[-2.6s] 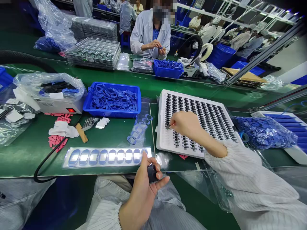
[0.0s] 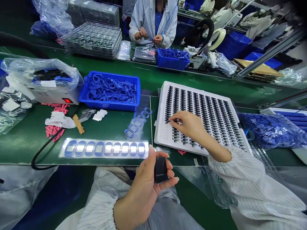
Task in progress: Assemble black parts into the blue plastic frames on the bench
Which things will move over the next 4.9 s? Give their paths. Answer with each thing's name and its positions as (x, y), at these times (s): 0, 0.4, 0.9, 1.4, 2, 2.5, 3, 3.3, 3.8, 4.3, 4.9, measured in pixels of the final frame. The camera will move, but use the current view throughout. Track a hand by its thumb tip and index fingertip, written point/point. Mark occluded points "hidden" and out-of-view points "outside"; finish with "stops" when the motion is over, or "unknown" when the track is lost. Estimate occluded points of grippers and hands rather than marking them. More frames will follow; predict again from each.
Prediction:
stack of black parts: (161, 169) (159, 168) (158, 166) (165, 176) (167, 179) (156, 161) (153, 148) (158, 146) (158, 151) (147, 159) (126, 157)
small flat black part: hidden (168, 122) (173, 126) hidden hidden hidden hidden hidden hidden hidden hidden
small flat black part: hidden hidden hidden hidden hidden hidden (169, 116) (166, 143) hidden hidden hidden
left hand: (152, 144)/(166, 157) (151, 143)/(165, 156) (151, 143)/(166, 154) (157, 150)/(175, 162) (158, 152)/(176, 159) (149, 145)/(160, 146) (149, 135)/(157, 138) (152, 134)/(161, 137) (154, 140)/(161, 142) (138, 141)/(148, 138) (119, 142)/(136, 141)
right hand: (172, 121)/(170, 122) (170, 119)/(169, 122) (175, 121)/(177, 123) (165, 157)/(165, 160) (179, 124)/(175, 123) (170, 117)/(169, 119) (174, 113)/(173, 116) (169, 136)/(169, 137) (155, 168)/(148, 142) (144, 168)/(141, 153) (127, 165)/(115, 142)

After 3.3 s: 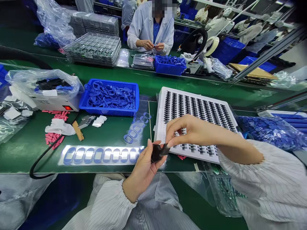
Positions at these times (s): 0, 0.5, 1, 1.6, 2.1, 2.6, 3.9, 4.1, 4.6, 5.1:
stack of black parts: (156, 153) (157, 158) (147, 164) (129, 161) (121, 161) (113, 145) (123, 122) stops
left hand: (151, 140)/(160, 143) (153, 146)/(160, 148) (138, 147)/(147, 144) (118, 149)/(135, 147) (117, 154)/(124, 149) (111, 136)/(117, 133) (123, 126)/(123, 121) (122, 126)/(122, 122) (121, 127)/(122, 124) (135, 153)/(141, 146)
right hand: (167, 143)/(168, 144) (155, 175)/(147, 148) (144, 175)/(140, 160) (126, 172)/(114, 149) (119, 172)/(105, 149) (114, 148)/(108, 141) (128, 125)/(129, 120) (128, 126)/(134, 123) (125, 126)/(130, 126) (173, 118)/(172, 118)

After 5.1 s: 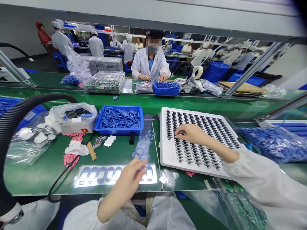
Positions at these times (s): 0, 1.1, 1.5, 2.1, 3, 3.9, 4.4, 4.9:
small flat black part: hidden hidden hidden hidden hidden (170, 134) (168, 145) hidden
left hand: (145, 167)/(150, 161) (162, 128)/(172, 138) (152, 138)/(159, 147) (147, 137)/(156, 141) (152, 138)/(163, 145) (152, 137)/(163, 144) (154, 135)/(166, 142) (151, 138)/(163, 145)
right hand: (175, 134)/(175, 134) (165, 137)/(166, 139) (170, 134)/(171, 136) (171, 130)/(170, 133) (159, 141)/(158, 143) (171, 130)/(172, 134) (169, 139)/(169, 141) (169, 129)/(168, 130)

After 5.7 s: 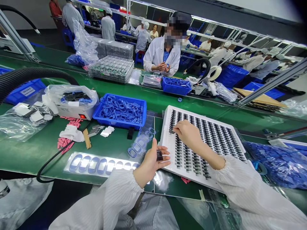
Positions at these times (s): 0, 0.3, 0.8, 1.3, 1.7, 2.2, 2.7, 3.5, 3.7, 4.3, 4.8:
stack of black parts: (159, 155) (160, 155) (162, 158) (163, 159) (163, 157) (164, 159) stops
small flat black part: (172, 132) (167, 156) hidden hidden hidden hidden hidden hidden hidden hidden hidden
small flat black part: hidden hidden hidden (171, 131) (173, 145) hidden hidden hidden hidden hidden hidden
left hand: (154, 137)/(165, 148) (155, 137)/(167, 147) (158, 140)/(167, 151) (157, 140)/(167, 151) (157, 139)/(167, 150) (158, 139)/(168, 151) (160, 140)/(168, 152) (160, 139)/(170, 151) (161, 140)/(171, 152) (159, 139)/(168, 150) (159, 139)/(168, 150)
right hand: (177, 127)/(175, 131) (167, 150)/(168, 151) (174, 128)/(174, 130) (174, 128)/(172, 131) (174, 139)/(174, 141) (172, 127)/(171, 128) (173, 127)/(173, 129) (172, 151)/(172, 152) (164, 154)/(164, 154) (174, 126)/(173, 127) (175, 124)/(174, 126)

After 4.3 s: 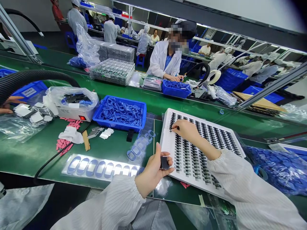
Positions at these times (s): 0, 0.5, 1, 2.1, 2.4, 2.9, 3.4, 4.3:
stack of black parts: (165, 162) (165, 163) (165, 161) (166, 162) (166, 162) (161, 158) (158, 168) (140, 173)
small flat black part: hidden hidden hidden (175, 126) (176, 125) (173, 137) hidden hidden
left hand: (159, 142)/(168, 153) (159, 142)/(168, 154) (159, 142)/(169, 154) (163, 142)/(169, 154) (163, 143)/(168, 154) (157, 139)/(164, 150) (154, 148)/(167, 160) (138, 159)/(145, 161)
right hand: (174, 129)/(173, 130) (175, 127)/(174, 129) (170, 153)/(171, 155) (177, 123)/(176, 125) (180, 121)/(178, 124) (175, 132)/(175, 134) (159, 162)/(159, 162) (169, 138)/(172, 141)

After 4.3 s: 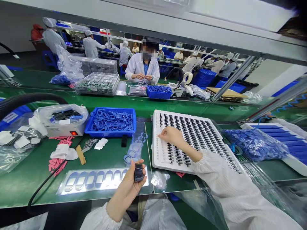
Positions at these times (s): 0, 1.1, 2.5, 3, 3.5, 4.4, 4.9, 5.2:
stack of black parts: (139, 172) (140, 167) (123, 165) (124, 173) (127, 164) (125, 154) (122, 151) (122, 153)
left hand: (135, 161)/(141, 161) (137, 153)/(144, 160) (118, 155)/(126, 151) (117, 164)/(128, 163) (121, 167)/(131, 158) (146, 179)/(140, 166) (122, 158)/(120, 148) (122, 157)/(122, 147)
right hand: (159, 136)/(163, 138) (135, 188)/(133, 160) (117, 176)/(111, 162) (122, 180)/(119, 166) (132, 163)/(129, 157) (125, 160)/(123, 149) (127, 156)/(124, 144) (126, 167)/(130, 146)

